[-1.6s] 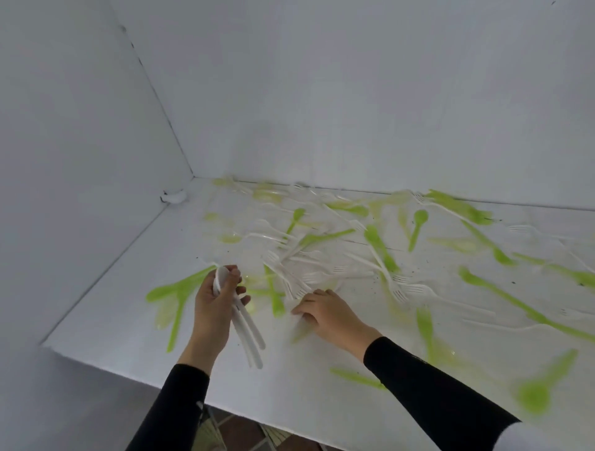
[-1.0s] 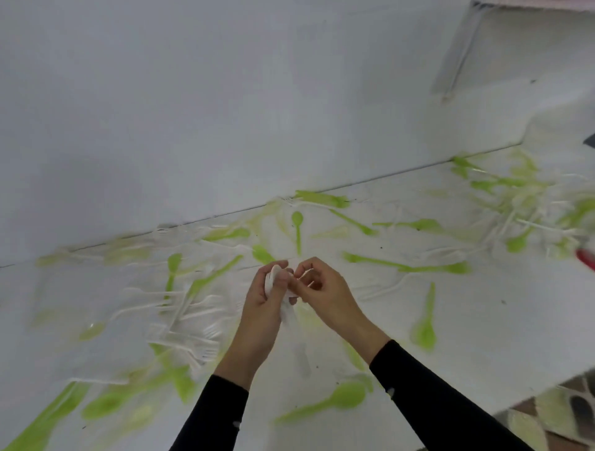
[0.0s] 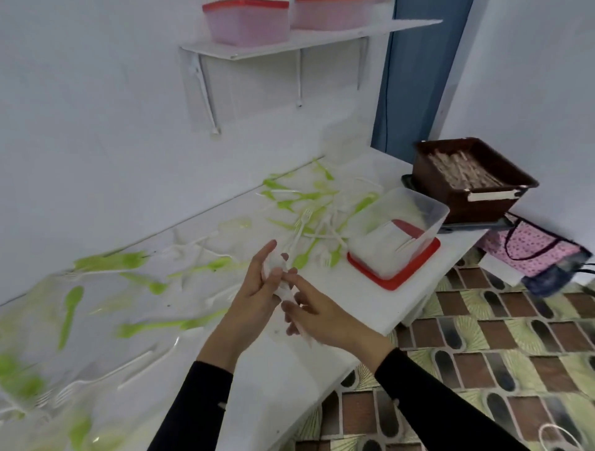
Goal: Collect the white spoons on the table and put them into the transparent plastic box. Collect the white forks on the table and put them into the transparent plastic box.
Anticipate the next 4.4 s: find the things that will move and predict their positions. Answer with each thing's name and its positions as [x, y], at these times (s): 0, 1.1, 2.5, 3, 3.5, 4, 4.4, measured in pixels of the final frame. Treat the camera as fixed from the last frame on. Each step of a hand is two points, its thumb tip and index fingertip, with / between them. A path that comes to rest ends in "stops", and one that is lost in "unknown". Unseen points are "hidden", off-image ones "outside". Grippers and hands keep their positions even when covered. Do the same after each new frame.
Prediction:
bunch of white plastic spoons: [286, 293] [380, 191] [386, 248] [386, 257] [388, 252] [401, 256] [401, 256]
left hand: [279, 267]/[277, 240] [380, 179]/[371, 172] [378, 257]/[383, 249] [400, 249]/[385, 247] [389, 266]/[375, 232] [335, 206]/[335, 211] [323, 212]/[312, 216]
right hand: [281, 299]/[272, 272] [387, 198]/[379, 192] [407, 242]/[405, 248] [394, 248]/[402, 247] [403, 250]/[403, 244] [362, 182]/[364, 187] [345, 206]/[338, 212]

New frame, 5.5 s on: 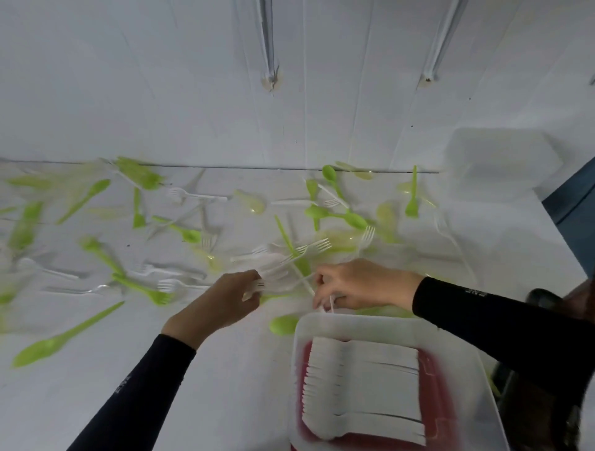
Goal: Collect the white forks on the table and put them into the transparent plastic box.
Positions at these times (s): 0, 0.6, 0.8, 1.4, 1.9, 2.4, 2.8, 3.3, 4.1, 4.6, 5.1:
bunch of white plastic forks: [253, 288] [307, 210] [322, 191] [336, 183] [352, 201] [363, 215] [334, 211] [302, 242] [288, 233] [350, 225] [318, 266]
small bunch of white plastic forks: [327, 299] [438, 212] [450, 225] [466, 249] [453, 221] [410, 227] [401, 236] [424, 225] [405, 240] [371, 241] [370, 238]
left hand: [256, 296]/[261, 292] [309, 211]/[297, 206] [319, 176]/[321, 182] [333, 177]/[343, 161] [372, 202]/[355, 212] [373, 215]/[365, 212] [338, 169]/[349, 171] [348, 202]/[341, 214] [294, 165]/[300, 178] [378, 229]/[366, 227] [366, 227]/[364, 230]
right hand: [332, 298]/[311, 302] [423, 197]/[417, 183] [434, 196]/[434, 190] [464, 216]/[465, 212] [440, 228]/[452, 225] [386, 239]/[398, 230] [394, 246]/[409, 244] [409, 208]/[396, 193] [390, 196]/[388, 196] [380, 198]/[362, 196] [372, 192]/[347, 194]

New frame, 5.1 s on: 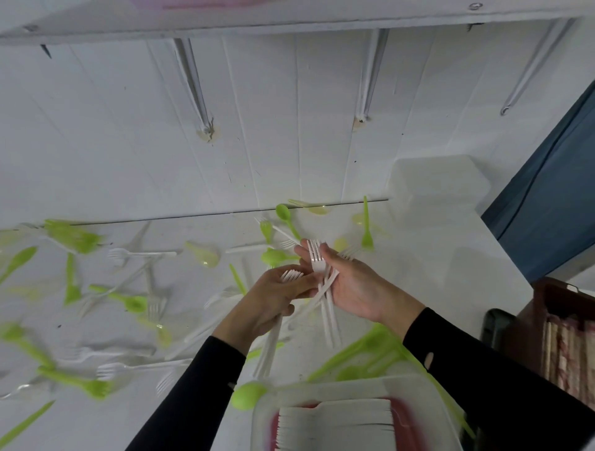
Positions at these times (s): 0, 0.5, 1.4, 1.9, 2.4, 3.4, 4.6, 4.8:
bunch of white plastic forks: [275, 327] [279, 319] [295, 273] [288, 274] [223, 283] [257, 265] [263, 235] [277, 241]
small bunch of white plastic forks: [324, 290] [348, 294] [321, 262] [310, 273] [331, 288] [360, 264] [293, 232] [320, 224]
left hand: [320, 277]/[319, 279] [313, 268]/[308, 268] [321, 272]/[314, 270] [313, 276]/[313, 267] [248, 271]/[246, 278] [271, 266]/[254, 273] [275, 235]/[266, 243] [287, 242]/[284, 234]
right hand: [320, 243]/[296, 246] [351, 236]/[333, 245] [328, 248]/[316, 252] [308, 262]/[297, 255] [313, 300]/[334, 299] [366, 231]/[365, 233] [291, 235]/[297, 239] [319, 234]/[324, 235]

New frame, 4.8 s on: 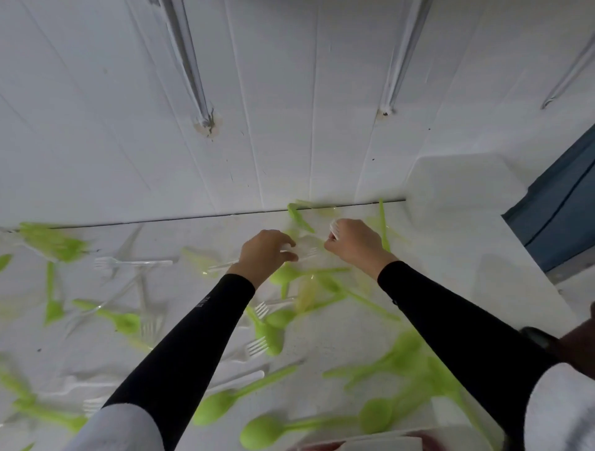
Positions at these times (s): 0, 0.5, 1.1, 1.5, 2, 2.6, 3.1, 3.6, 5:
bunch of white plastic forks: [285, 248] [291, 244] [203, 389] outside outside hidden hidden hidden outside
small bunch of white plastic forks: [335, 231] [388, 241] [262, 349] outside outside hidden hidden hidden hidden
left hand: [297, 250]/[293, 241] [300, 256]/[292, 242] [151, 328]/[156, 303] outside unknown
right hand: [335, 242]/[339, 243] [372, 245]/[371, 249] [221, 361]/[215, 357] outside unknown

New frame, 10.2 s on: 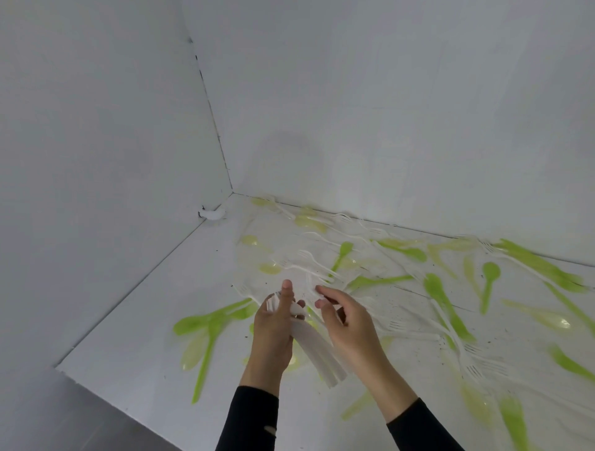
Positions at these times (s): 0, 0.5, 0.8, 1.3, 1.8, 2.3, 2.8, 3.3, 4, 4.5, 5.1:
bunch of white plastic forks: [310, 339] [309, 310] [304, 285] [306, 236] [284, 225] [259, 232] [234, 235] [243, 240] [256, 243] [322, 272] [451, 340]
pair of white plastic forks: hidden hidden hidden hidden hidden hidden [305, 229] [324, 227] [315, 213] [345, 242] [483, 338]
left hand: [292, 283]/[297, 295] [297, 265]/[301, 281] [290, 232]/[293, 248] [305, 205]/[309, 208] [288, 202]/[287, 202] [269, 213]/[266, 209] [250, 221]/[244, 220] [258, 233]/[251, 230] [277, 214]/[273, 221] [348, 242]/[338, 247] [462, 278]/[454, 282]
right hand: [320, 300]/[314, 284] [305, 305]/[296, 287] [293, 291]/[288, 258] [307, 228]/[302, 217] [311, 219]/[313, 224] [299, 212]/[295, 208] [306, 224]/[304, 225] [321, 233]/[327, 230] [315, 216]/[310, 208] [346, 260]/[337, 260] [492, 342]/[472, 341]

